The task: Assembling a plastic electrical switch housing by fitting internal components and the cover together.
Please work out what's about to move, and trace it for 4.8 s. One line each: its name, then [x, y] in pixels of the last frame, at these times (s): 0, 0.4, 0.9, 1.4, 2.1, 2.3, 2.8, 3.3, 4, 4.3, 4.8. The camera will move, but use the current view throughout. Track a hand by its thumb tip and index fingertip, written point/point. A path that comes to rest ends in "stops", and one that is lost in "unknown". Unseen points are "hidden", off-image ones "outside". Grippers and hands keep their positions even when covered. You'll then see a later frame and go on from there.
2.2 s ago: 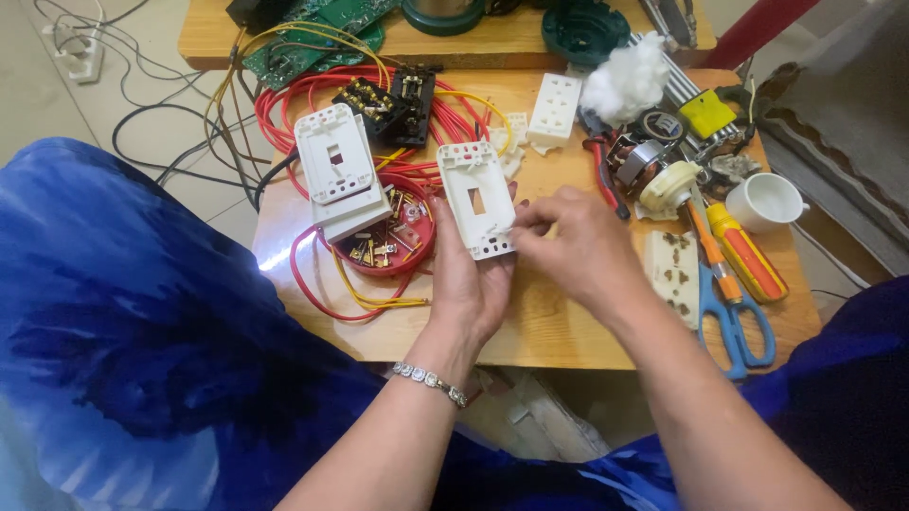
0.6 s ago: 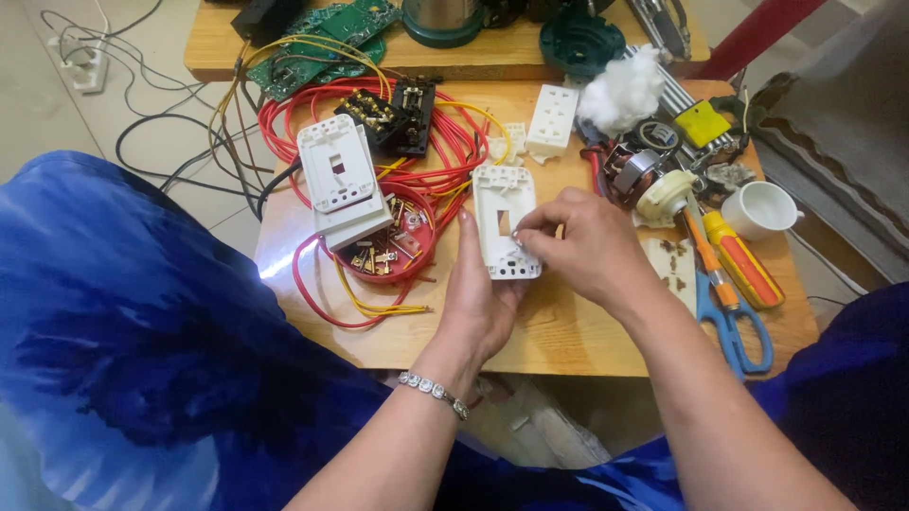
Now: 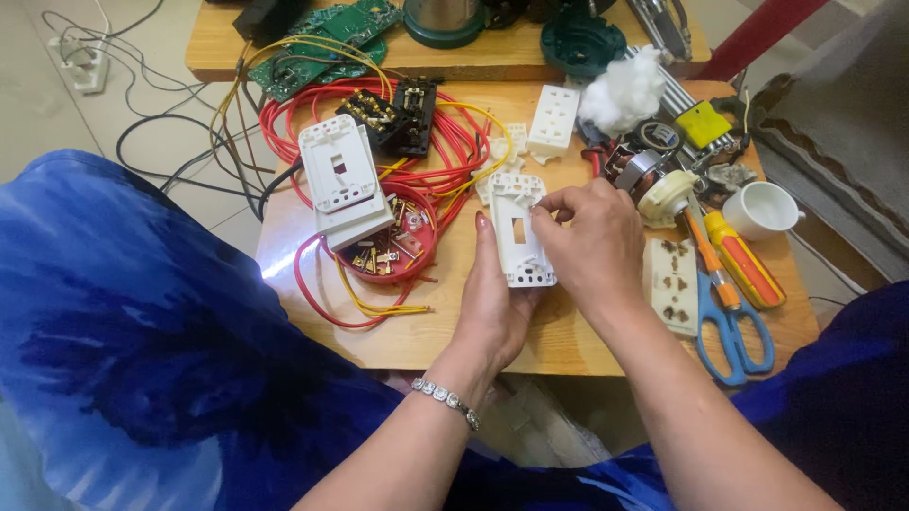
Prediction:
tiny white piece: [533, 210] [530, 204] [540, 204] [513, 221] [514, 215] [514, 213] [515, 208] [511, 210] [520, 203] [513, 205] [496, 226]
left hand: [481, 208]/[521, 208] [488, 216]/[530, 218] [494, 217]/[536, 222] [483, 217]/[531, 222] [506, 207]/[536, 199] [511, 211]/[539, 205] [509, 208]/[541, 207] [494, 203]/[525, 199] [508, 205]/[533, 206] [484, 195]/[524, 191] [475, 201]/[524, 199]
right hand: [540, 212]/[544, 214] [541, 207]/[541, 207] [551, 208]/[552, 207] [519, 228]/[522, 222] [533, 210]/[536, 207] [532, 209]/[533, 206] [522, 216]/[517, 206] [522, 214]/[510, 197] [530, 204]/[524, 196] [524, 207]/[518, 199] [503, 226]/[498, 218]

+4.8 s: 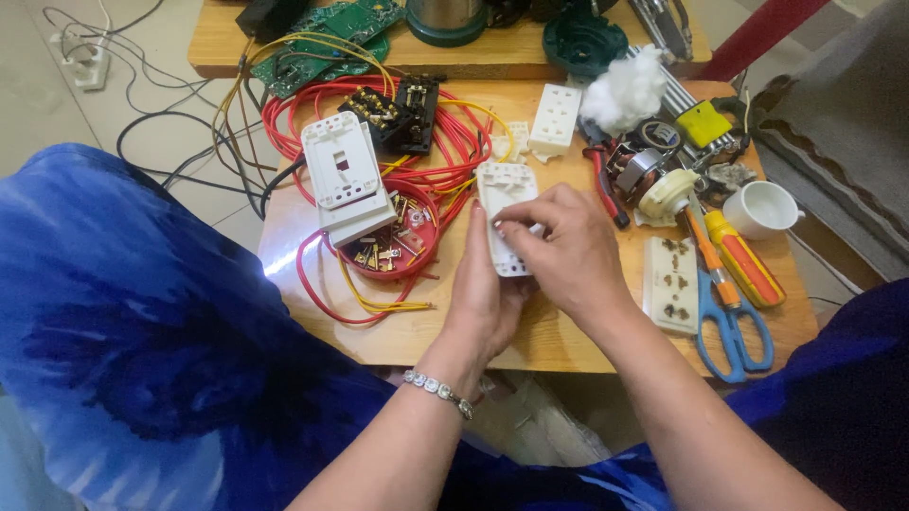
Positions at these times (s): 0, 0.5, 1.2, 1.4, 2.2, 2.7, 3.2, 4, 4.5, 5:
white plastic switch housing: [508, 217] [515, 216] [500, 198] [495, 200] [495, 202] [494, 207] [494, 206] [478, 207] stops
tiny white piece: [497, 224] [496, 251] [489, 231] [480, 247] [502, 223] [515, 209] [514, 226] [503, 242] [512, 245] [493, 252]
left hand: [476, 200]/[525, 198] [476, 191]/[531, 200] [460, 178]/[510, 184] [447, 176]/[509, 179] [454, 182]/[508, 184] [458, 185]/[505, 190] [450, 188]/[499, 188] [438, 194]/[480, 190] [434, 199]/[478, 196] [434, 198]/[472, 192]
right hand: [504, 225]/[499, 216] [507, 250]/[503, 247] [496, 234]/[496, 224] [486, 248]/[489, 240] [488, 246]/[495, 239] [525, 210]/[524, 207] [525, 225]/[521, 218] [512, 243]/[511, 240] [521, 245]/[521, 242] [504, 254]/[505, 247]

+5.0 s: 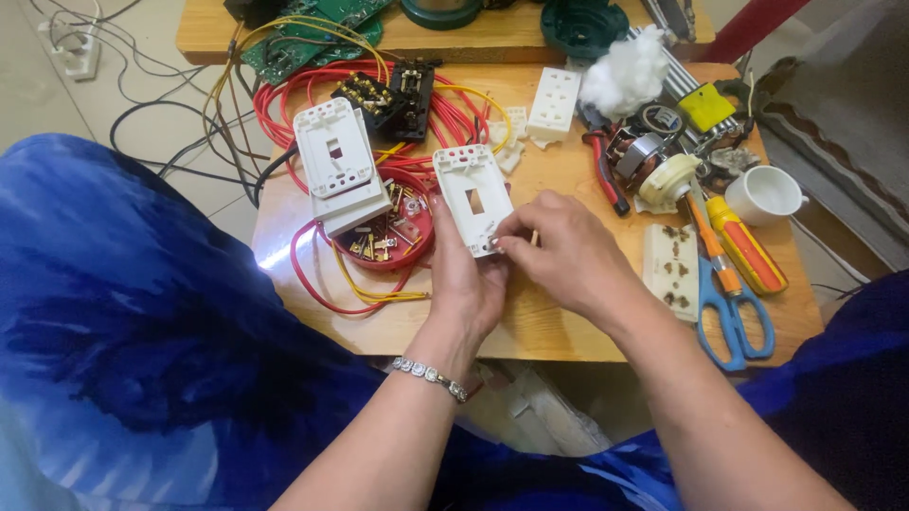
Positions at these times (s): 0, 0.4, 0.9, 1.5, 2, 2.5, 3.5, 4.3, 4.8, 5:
white plastic switch housing: [474, 200] [475, 201] [478, 202] [516, 213] [522, 218] [524, 217] [515, 215] [519, 218] [530, 230] [521, 212]
tiny white piece: [494, 243] [501, 230] [518, 223] [520, 206] [516, 197] [516, 196] [499, 234] [501, 228] [517, 207] [503, 219]
left hand: [433, 187]/[472, 181] [438, 198]/[469, 189] [427, 189]/[480, 184] [478, 197]/[519, 206] [493, 195]/[531, 209] [495, 190]/[533, 199] [485, 186]/[515, 200] [490, 188]/[507, 199] [507, 199]/[539, 212] [496, 185]/[521, 199]
right hand: [505, 244]/[506, 238] [508, 232]/[510, 232] [528, 224]/[526, 226] [529, 207]/[532, 203] [524, 201]/[529, 199] [525, 200]/[525, 196] [508, 234]/[508, 232] [511, 227]/[514, 223] [527, 211]/[527, 206] [512, 223]/[514, 219]

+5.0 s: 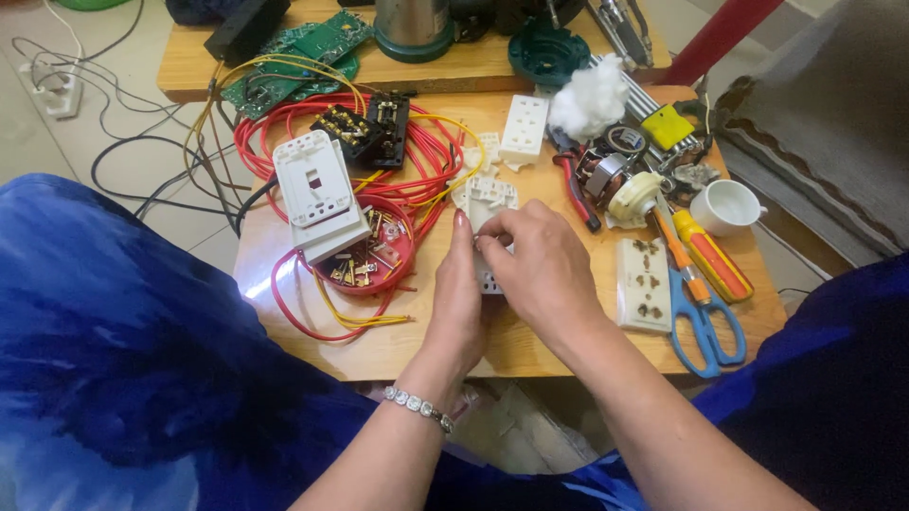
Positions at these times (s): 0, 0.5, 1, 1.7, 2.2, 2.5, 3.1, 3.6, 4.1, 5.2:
tiny white piece: [476, 238] hidden hidden [517, 202] [511, 205] [493, 224] [505, 210] [495, 218] [489, 222] [501, 216]
left hand: [465, 207]/[492, 218] [474, 216]/[496, 225] [475, 213]/[505, 221] [446, 212]/[469, 211] [462, 214]/[496, 221] [458, 213]/[491, 217] [464, 217]/[496, 223] [459, 217]/[492, 227] [455, 212]/[490, 218] [457, 213]/[489, 214]
right hand: [484, 242]/[486, 238] [490, 237]/[490, 233] [496, 224]/[494, 222] [524, 206]/[524, 201] [520, 207]/[523, 203] [500, 222]/[507, 219] [514, 213]/[518, 213] [502, 222]/[497, 215] [495, 224]/[500, 220] [511, 218]/[513, 217]

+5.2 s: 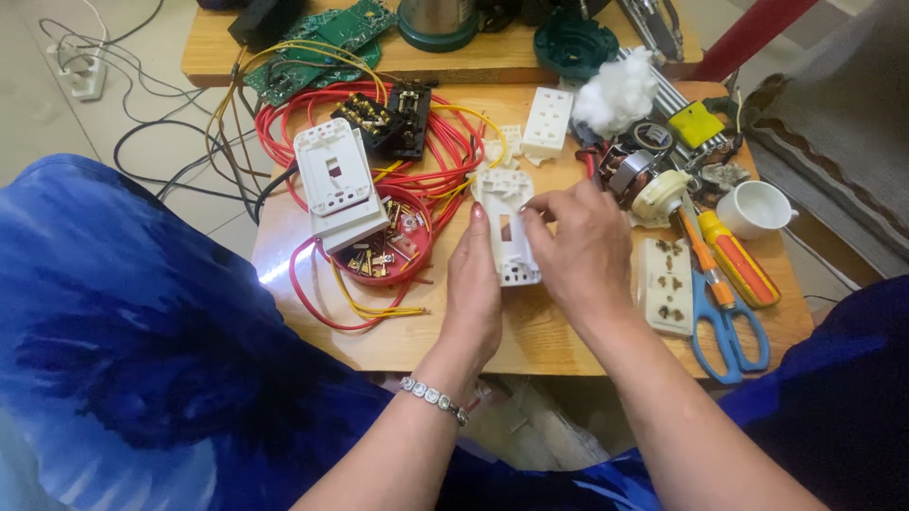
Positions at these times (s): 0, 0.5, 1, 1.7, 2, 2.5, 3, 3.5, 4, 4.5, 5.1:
white plastic switch housing: [507, 227] [504, 227] [486, 219] [504, 223] [493, 219] [504, 226] [501, 225] [508, 231] [506, 222] [505, 216] [516, 224]
tiny white piece: [521, 210] [516, 208] [500, 236] [526, 199] [532, 196] [492, 231] [486, 236] [491, 227] [488, 223] [489, 219] [500, 209]
left hand: [477, 206]/[508, 208] [471, 199]/[503, 201] [453, 193]/[483, 197] [464, 198]/[497, 203] [461, 203]/[485, 198] [468, 200]/[512, 198] [465, 196]/[506, 196] [476, 204]/[515, 204] [467, 188]/[521, 189] [462, 195]/[521, 194] [479, 203]/[523, 202]
right hand: [531, 212]/[533, 212] [524, 212]/[525, 205] [508, 234]/[506, 231] [533, 205]/[533, 195] [539, 203]/[539, 194] [499, 231]/[498, 224] [497, 238]/[495, 231] [498, 229]/[496, 222] [494, 222]/[492, 216] [492, 221]/[492, 206] [509, 212]/[507, 204]

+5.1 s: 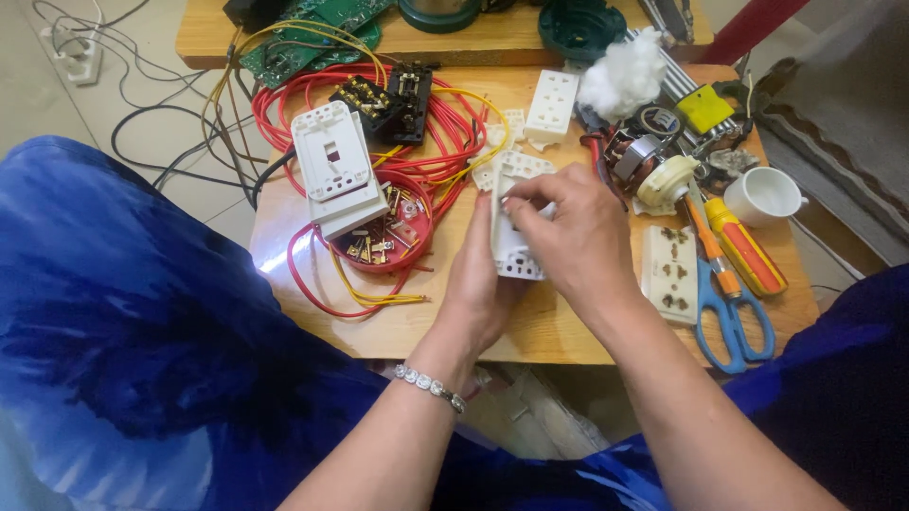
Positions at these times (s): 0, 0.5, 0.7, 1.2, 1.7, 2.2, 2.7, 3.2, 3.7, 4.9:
tiny white piece: [504, 200] [508, 198] [491, 224] [518, 189] [519, 191] [522, 186] [531, 183] [525, 189] [529, 188] [534, 185]
left hand: [482, 193]/[528, 193] [489, 196]/[533, 201] [468, 184]/[520, 187] [514, 198]/[533, 182] [502, 188]/[510, 166] [480, 195]/[510, 191] [490, 184]/[521, 184] [509, 199]/[507, 178] [532, 206]/[512, 176] [540, 213]/[513, 175]
right hand: [513, 203]/[511, 195] [516, 199]/[516, 194] [498, 224]/[500, 217] [525, 194]/[530, 190] [527, 195]/[530, 195] [533, 189]/[530, 181] [538, 189]/[543, 187] [532, 193]/[534, 194] [527, 192]/[527, 200] [523, 185]/[524, 187]

